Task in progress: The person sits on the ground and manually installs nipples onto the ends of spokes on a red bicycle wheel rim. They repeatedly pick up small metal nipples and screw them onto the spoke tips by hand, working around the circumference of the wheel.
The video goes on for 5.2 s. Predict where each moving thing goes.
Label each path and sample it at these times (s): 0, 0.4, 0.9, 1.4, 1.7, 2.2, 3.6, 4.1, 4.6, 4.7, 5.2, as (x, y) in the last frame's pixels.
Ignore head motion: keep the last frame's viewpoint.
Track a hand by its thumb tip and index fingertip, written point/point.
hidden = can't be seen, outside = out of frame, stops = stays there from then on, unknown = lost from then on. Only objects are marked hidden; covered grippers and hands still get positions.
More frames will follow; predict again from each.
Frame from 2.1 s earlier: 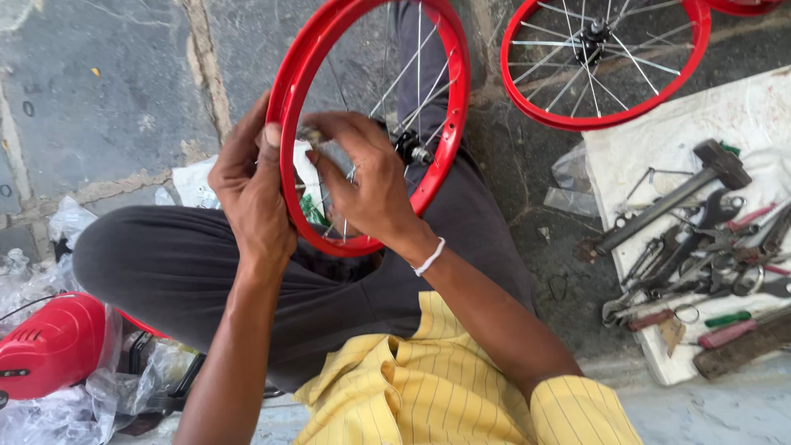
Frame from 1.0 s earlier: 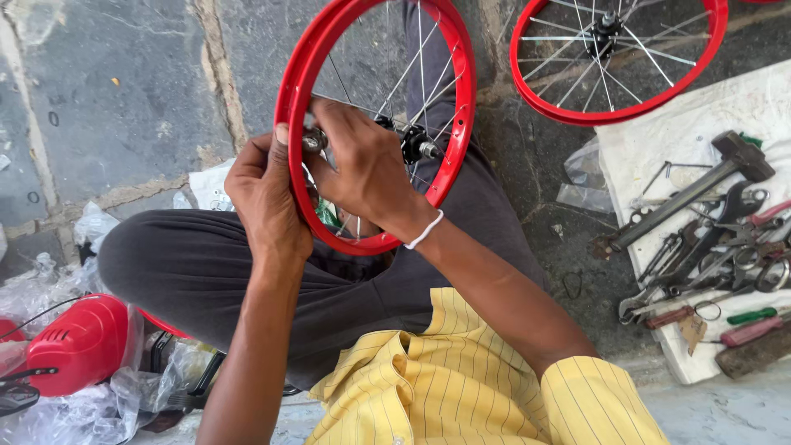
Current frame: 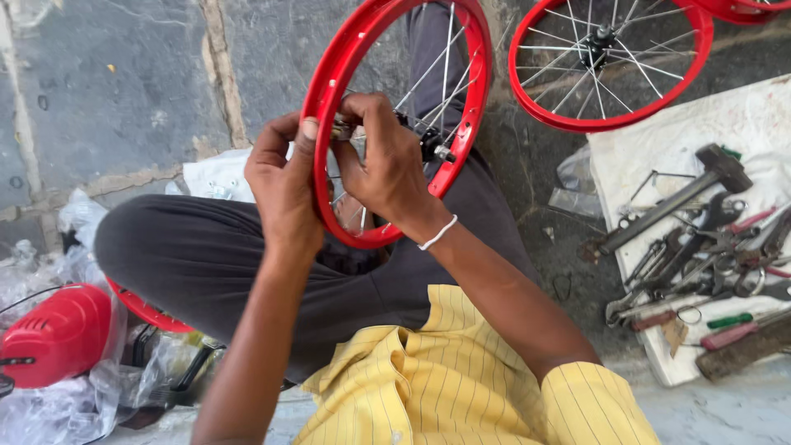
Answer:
red spoked bicycle wheel: (398, 117) (393, 136) (388, 119) (387, 125) (383, 123) (390, 118) (390, 123) (398, 123) (391, 125) (385, 125) (403, 109)
small round metal spoke wrench: (341, 127) (366, 139) (331, 139) (331, 143) (326, 141) (339, 141) (344, 141) (349, 144) (338, 138) (331, 133) (364, 146)
left hand: (308, 131)/(313, 127) (314, 90)/(325, 88) (295, 133)/(313, 137) (300, 134)/(302, 110) (291, 128)/(309, 131) (294, 131)/(316, 136) (302, 134)/(322, 134) (311, 131)/(329, 145) (308, 127)/(324, 126) (309, 133)/(330, 125) (317, 127)/(331, 106)
right hand: (331, 138)/(343, 113) (363, 149)/(381, 134) (346, 153)/(338, 137) (333, 147)/(338, 124) (330, 146)/(331, 137) (345, 143)/(347, 118) (345, 140)/(346, 117) (355, 144)/(347, 118) (346, 155)/(346, 138) (334, 157)/(342, 133) (355, 163)/(375, 133)

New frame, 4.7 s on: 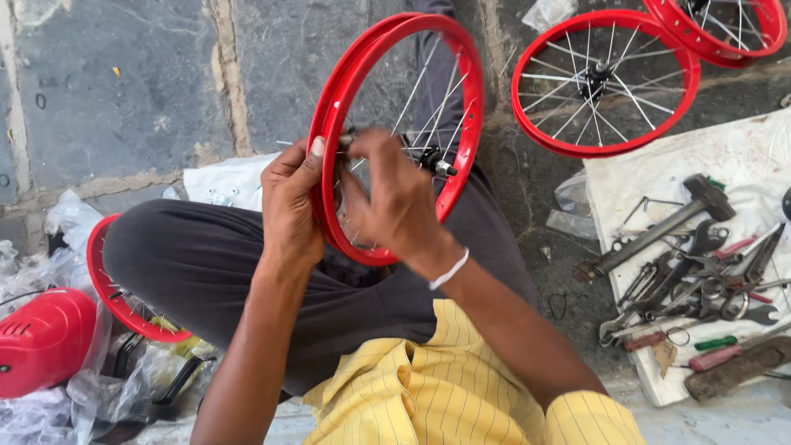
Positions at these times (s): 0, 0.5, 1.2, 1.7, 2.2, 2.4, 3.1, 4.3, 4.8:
red spoked bicycle wheel: (397, 138) (417, 124) (409, 131) (410, 133) (407, 131) (407, 129) (411, 132) (425, 119) (412, 130)
small round metal spoke wrench: (347, 142) (379, 157) (359, 156) (359, 160) (351, 151) (356, 151) (356, 155) (368, 140) (358, 157)
left hand: (324, 141)/(343, 135) (335, 136)/(347, 116) (322, 141)/(334, 153) (320, 147)/(330, 156) (317, 141)/(328, 152) (317, 137)/(328, 149) (328, 136)/(335, 131) (335, 146)/(357, 148) (293, 105)/(327, 131)
right hand: (347, 166)/(359, 143) (370, 173)/(391, 145) (353, 162)/(365, 134) (348, 168)/(356, 135) (348, 171)/(349, 149) (345, 155)/(371, 140) (350, 163)/(365, 127) (361, 166)/(376, 131) (352, 175)/(357, 161)

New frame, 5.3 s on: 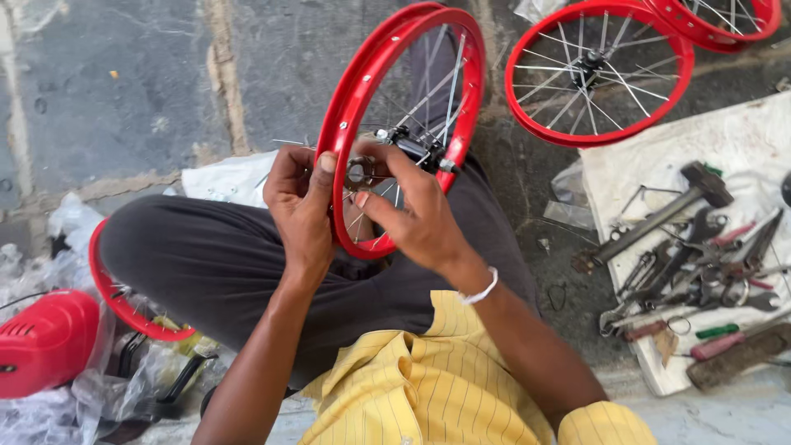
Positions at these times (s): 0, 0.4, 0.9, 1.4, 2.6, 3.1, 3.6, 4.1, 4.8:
red spoked bicycle wheel: (402, 130) (390, 132) (401, 130) (402, 129) (414, 120) (414, 124) (403, 125) (385, 137) (380, 140)
small round metal spoke wrench: (358, 172) (338, 169) (347, 171) (358, 156) (366, 159) (366, 161) (359, 157) (320, 143) (319, 142)
left hand: (324, 159)/(325, 172) (310, 151)/(319, 172) (317, 146)/(329, 166) (326, 147)/(338, 160) (327, 135)/(340, 151) (328, 144)/(344, 148) (328, 96)/(334, 72) (290, 132)/(306, 142) (284, 124)/(303, 134)
right hand: (363, 200)/(360, 160) (349, 173)/(343, 161) (342, 195)/(338, 172) (364, 182)/(366, 133) (352, 175)/(372, 156) (349, 172)/(365, 154) (362, 165)/(366, 160) (325, 171)/(320, 129) (308, 157)/(323, 136)

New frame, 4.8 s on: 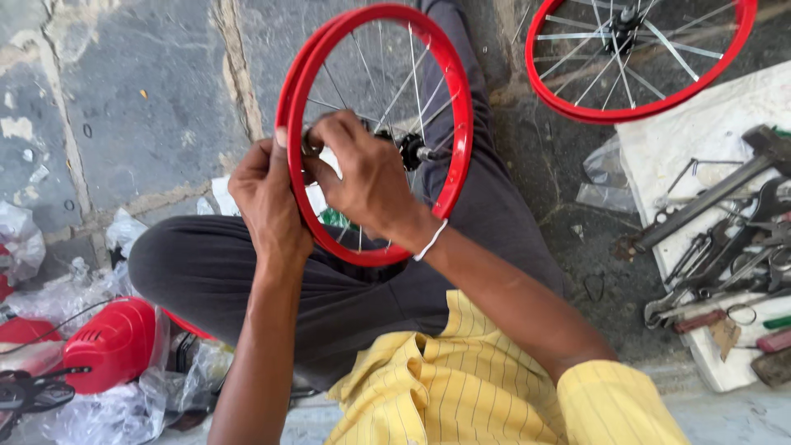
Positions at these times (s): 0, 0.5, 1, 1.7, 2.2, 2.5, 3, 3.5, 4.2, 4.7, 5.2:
red spoked bicycle wheel: (376, 133) (377, 130) (372, 126) (384, 131) (381, 132) (388, 133) (375, 128) (383, 119) (395, 126) (389, 116) (382, 120)
small round metal spoke wrench: (311, 141) (315, 136) (309, 130) (324, 131) (317, 133) (328, 138) (322, 133) (360, 146) (346, 150) (344, 147) (333, 140)
left hand: (276, 126)/(299, 135) (285, 128)/(304, 126) (274, 121)/(294, 124) (290, 125)/(315, 126) (292, 116)/(313, 119) (296, 121)/(321, 121) (297, 74)/(319, 90) (290, 132)/(310, 121) (305, 140)/(324, 135) (298, 135)/(327, 137) (296, 127)/(323, 136)
right hand: (303, 158)/(313, 135) (314, 155)/(319, 135) (307, 142)/(312, 114) (312, 150)/(324, 128) (312, 142)/(320, 124) (312, 143)/(320, 117) (320, 147)/(325, 132) (356, 173)/(368, 144) (341, 178)/(337, 133) (349, 147)/(342, 113) (335, 166)/(331, 150)

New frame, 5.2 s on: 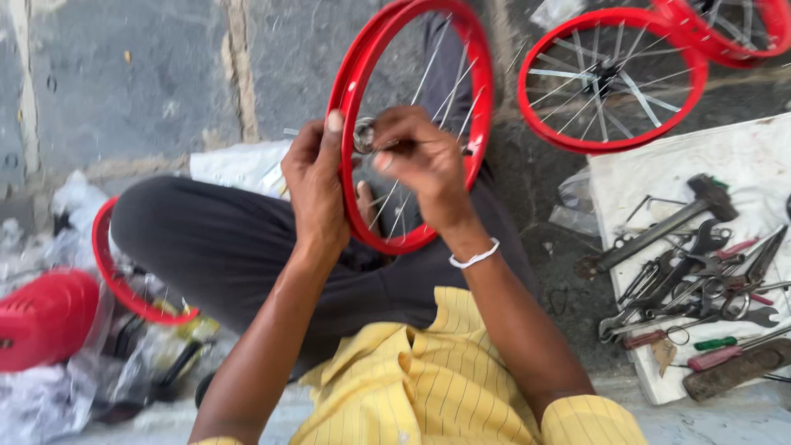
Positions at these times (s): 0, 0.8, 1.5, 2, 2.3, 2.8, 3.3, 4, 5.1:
red spoked bicycle wheel: (410, 124) (420, 134) (421, 132) (425, 130) (429, 129) (428, 129) (425, 128) (425, 127) (418, 116)
small round metal spoke wrench: (366, 135) (374, 144) (381, 137) (382, 140) (392, 144) (395, 141) (409, 141) (390, 147) hidden
left hand: (328, 117)/(348, 130) (342, 124)/(367, 130) (345, 127)/(362, 130) (353, 130)/(365, 124) (361, 134)/(371, 125) (361, 141)/(370, 124) (360, 138)/(372, 119) (359, 139)/(369, 121) (392, 142)/(389, 110)
right hand: (362, 161)/(362, 144) (373, 161)/(390, 136) (389, 152)/(401, 108) (379, 163)/(387, 108) (380, 156)/(402, 132) (391, 154)/(399, 136) (404, 158)/(406, 131) (380, 173)/(390, 133) (391, 153)/(404, 142)

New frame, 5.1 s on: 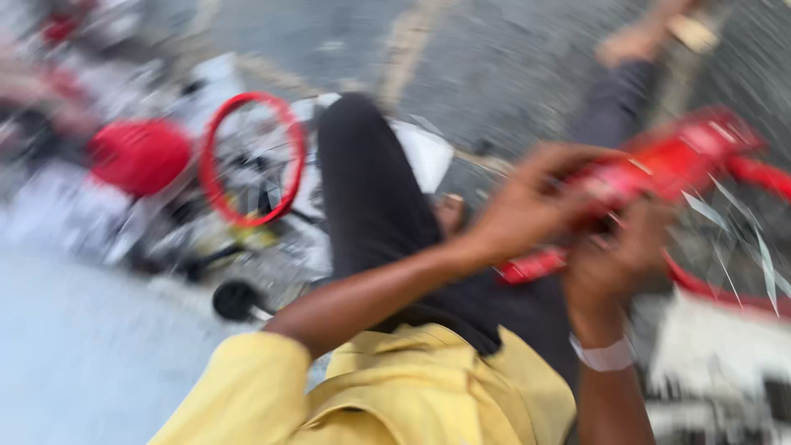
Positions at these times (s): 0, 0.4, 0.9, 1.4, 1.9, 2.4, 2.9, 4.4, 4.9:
red spoked bicycle wheel: (643, 179) (636, 188) (658, 188) (630, 181) (693, 182) (660, 204) (664, 197) (688, 207) (667, 200)
left hand: (600, 187)/(609, 154) (624, 192)/(639, 159) (638, 193)/(621, 158) (624, 187)/(599, 188) (614, 191)/(613, 186) (598, 181)/(589, 178) (588, 178)/(586, 165) (618, 186)/(612, 179) (594, 184)/(580, 180)
right hand: (584, 194)/(607, 193) (606, 211)/(624, 214) (646, 203)/(629, 191) (621, 207)/(607, 204) (592, 218)/(629, 191) (570, 221)/(602, 192) (576, 221)/(605, 193) (583, 201)/(611, 199) (581, 197)/(613, 194)

